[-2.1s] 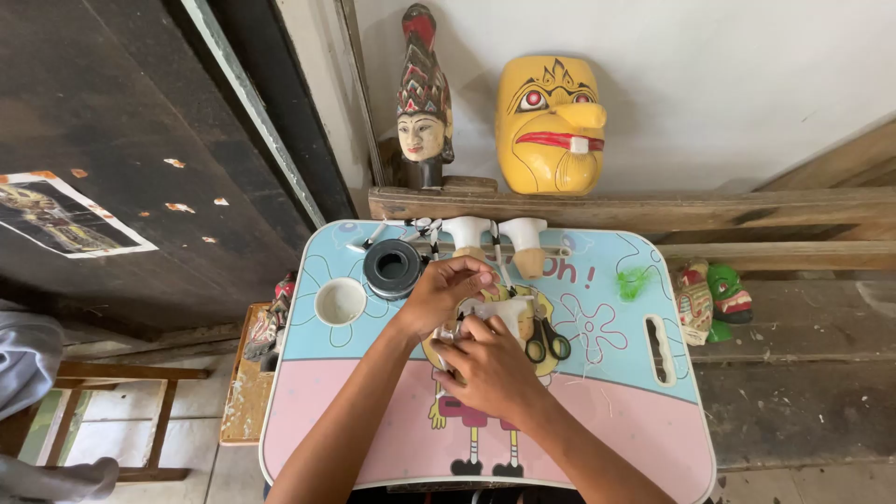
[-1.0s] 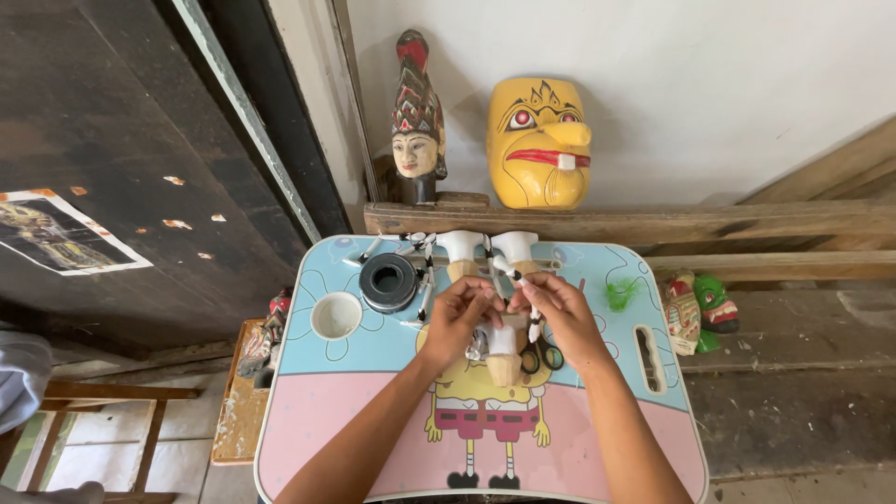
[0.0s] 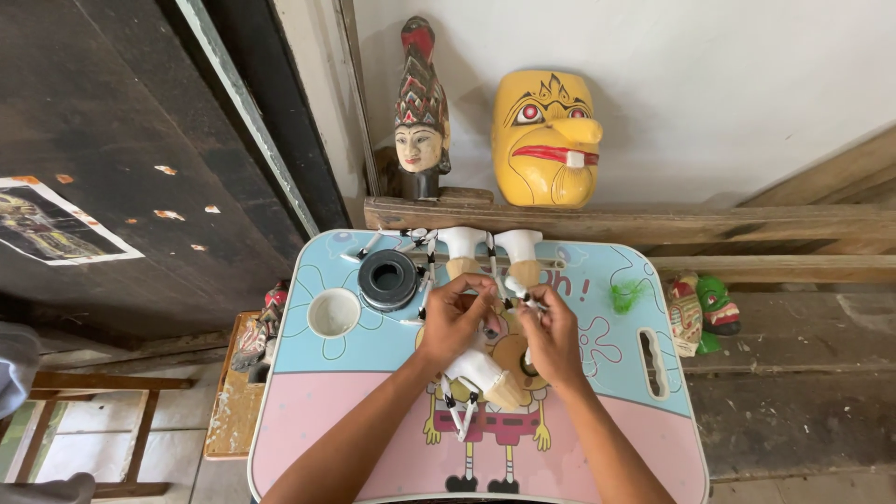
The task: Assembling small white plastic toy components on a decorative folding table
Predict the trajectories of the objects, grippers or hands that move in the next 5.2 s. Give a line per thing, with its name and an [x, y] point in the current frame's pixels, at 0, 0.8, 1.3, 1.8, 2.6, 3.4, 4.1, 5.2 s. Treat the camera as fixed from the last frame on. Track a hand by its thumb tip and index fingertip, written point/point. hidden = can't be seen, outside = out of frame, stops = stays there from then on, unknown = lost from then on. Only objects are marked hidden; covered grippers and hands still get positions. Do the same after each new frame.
white jointed puppet arm with black bands: [526, 297] [533, 303] [534, 303] [537, 299] [537, 301] [535, 299] [526, 305] [510, 317]
left hand: [493, 292]/[496, 290] [499, 300]/[504, 294] [507, 301]/[511, 291] [506, 301]/[510, 296] [507, 301]/[512, 295] [509, 306]/[515, 298] [498, 297]/[502, 290] [496, 295]/[498, 289]
right hand: [523, 309]/[516, 305] [514, 303]/[509, 301] [515, 302]/[511, 302] [519, 300]/[515, 303] [517, 301]/[513, 303] [519, 301]/[514, 303] [525, 298]/[512, 289] [513, 309]/[494, 303]

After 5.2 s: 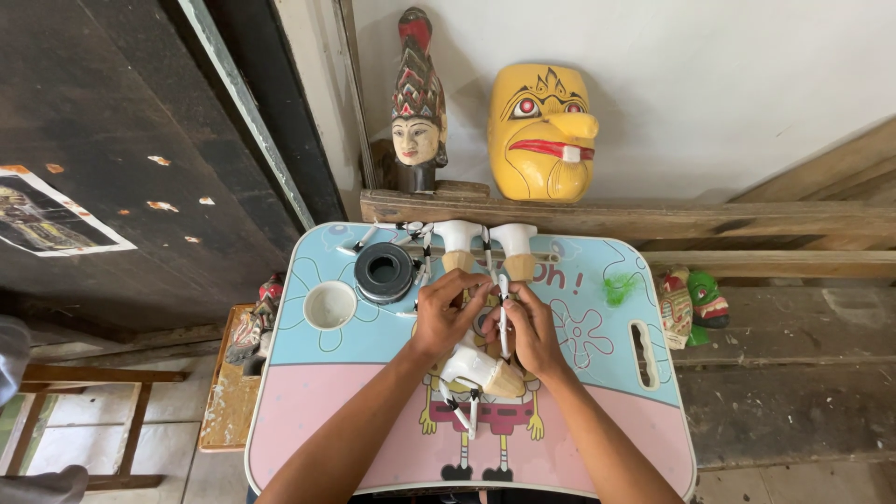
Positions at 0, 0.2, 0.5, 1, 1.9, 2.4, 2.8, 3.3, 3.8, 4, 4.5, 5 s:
white jointed puppet arm with black bands: [504, 308] [503, 307] [503, 308] [500, 307] [500, 309] [502, 308] [506, 308] [511, 302] [512, 285] [511, 285] [517, 310] [510, 325]
right hand: [507, 301]/[488, 294] [506, 302]/[487, 296] [507, 302]/[487, 296] [506, 301]/[487, 297] [501, 302]/[488, 293] [506, 299]/[490, 292] [506, 300]/[487, 291] [505, 301]/[488, 292] [506, 300]/[497, 278] [499, 304]/[507, 274] [513, 293]/[508, 274] [513, 285]/[505, 285]

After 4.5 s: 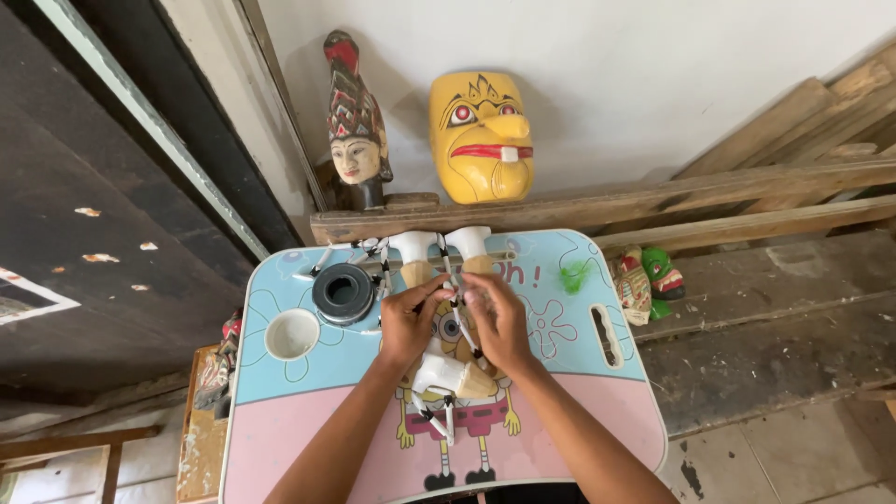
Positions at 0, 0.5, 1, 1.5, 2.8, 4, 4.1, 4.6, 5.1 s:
white puppet torso with wooden base: [454, 377] [454, 377] [457, 372] [459, 363] [468, 344] [468, 349] [470, 350] [479, 351] [480, 347]
white jointed puppet arm with black bands: [461, 312] [455, 327] [462, 361] [484, 366] [497, 359] [497, 359] [497, 359] hidden hidden
left hand: [451, 293]/[449, 279] [458, 298]/[457, 282] [473, 313]/[470, 302] [473, 322]/[477, 323] [463, 305]/[466, 301] [458, 315]/[451, 312] [460, 317]/[452, 316] [460, 317]/[461, 315] [463, 314]/[463, 313]
right hand: [469, 295]/[463, 276] [469, 287]/[461, 288] [518, 264]/[507, 263] [509, 263]/[502, 269] [482, 297]/[475, 300] [475, 322]/[470, 320] [481, 321]/[477, 319] [480, 297]/[481, 298] [476, 303]/[469, 300]

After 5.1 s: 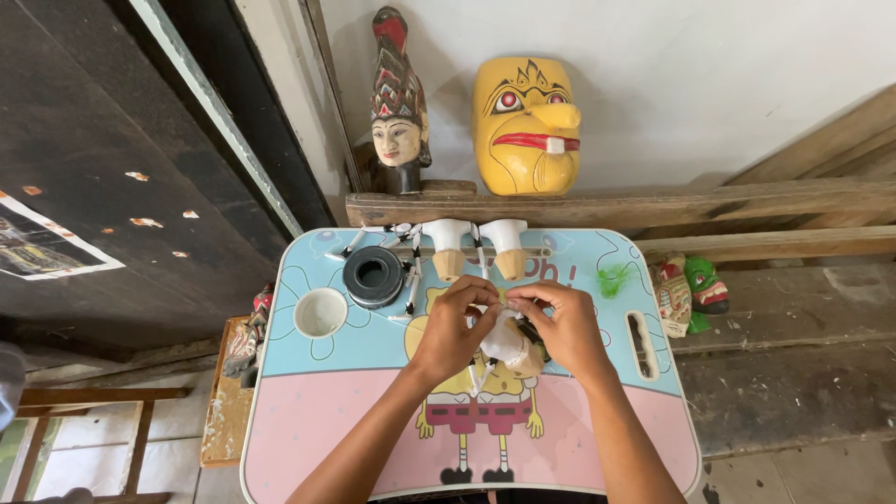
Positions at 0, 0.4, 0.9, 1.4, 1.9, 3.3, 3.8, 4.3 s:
white puppet torso with wooden base: [510, 344] [508, 344] [508, 344] [506, 343] [505, 340] [498, 332] [495, 333] [491, 341]
left hand: [496, 308]/[496, 308] [498, 307]/[497, 308] [498, 304]/[497, 305] [496, 309]/[498, 307] [499, 307]/[497, 306] [466, 286]/[475, 290] [457, 282]/[467, 285] [451, 273]/[460, 275]

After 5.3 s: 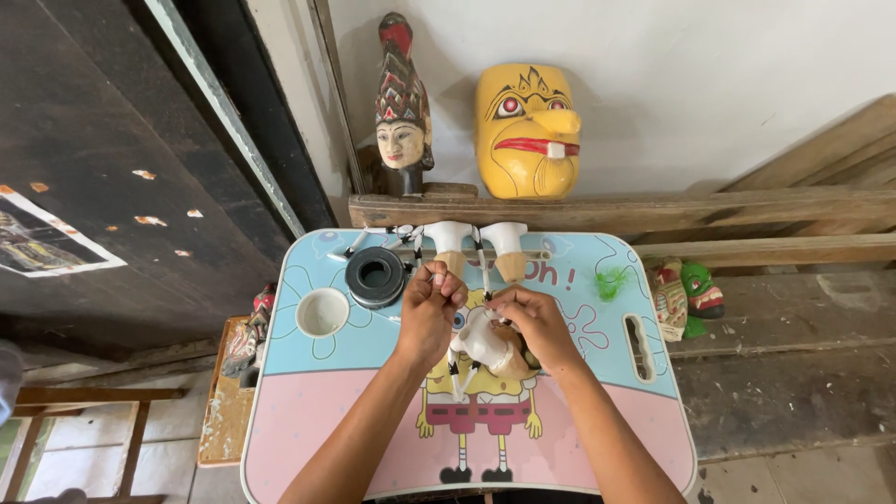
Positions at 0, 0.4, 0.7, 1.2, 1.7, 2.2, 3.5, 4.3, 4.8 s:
left hand: [443, 274]/[442, 276] [451, 276]/[449, 277] [448, 274]/[446, 274] [458, 271]/[464, 274] [467, 279]/[473, 280] [466, 274]/[467, 261] [487, 304]/[490, 299] [483, 294]/[485, 290] [447, 278]/[456, 276]
right hand: [496, 305]/[487, 309] [495, 311]/[483, 311] [491, 312]/[481, 309] [489, 303]/[484, 303] [490, 304]/[484, 275] [504, 285]/[492, 279] [498, 290]/[493, 283] [498, 291]/[493, 283] [476, 327]/[482, 284]

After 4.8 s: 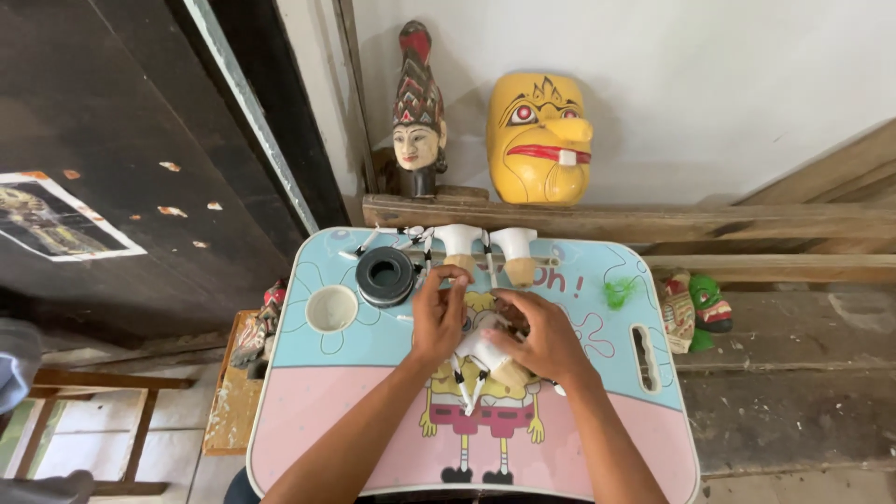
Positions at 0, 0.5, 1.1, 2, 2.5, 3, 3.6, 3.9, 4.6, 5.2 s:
white puppet torso with wooden base: [497, 357] [492, 343] [507, 313] [492, 297] [498, 288] [475, 245] [486, 252] stops
white jointed puppet arm with black bands: [557, 388] hidden hidden [517, 315] [524, 306] [501, 253] hidden hidden [509, 262] [509, 262]
left hand: [458, 281]/[467, 280] [455, 280]/[461, 282] [426, 276]/[434, 272] [448, 283]/[457, 289] [430, 280]/[442, 282] [427, 278]/[437, 283] [438, 272]/[445, 283] [436, 274]/[443, 286] [411, 271]/[416, 275] [404, 266]/[405, 267]
right hand: [485, 331]/[492, 289] [485, 380]/[486, 294] [508, 337]/[508, 267] [468, 327]/[518, 267] [488, 305]/[526, 260] [468, 267]/[517, 228] [481, 280]/[503, 244] [486, 275]/[488, 242] [414, 254]/[394, 235] [410, 264]/[413, 244]

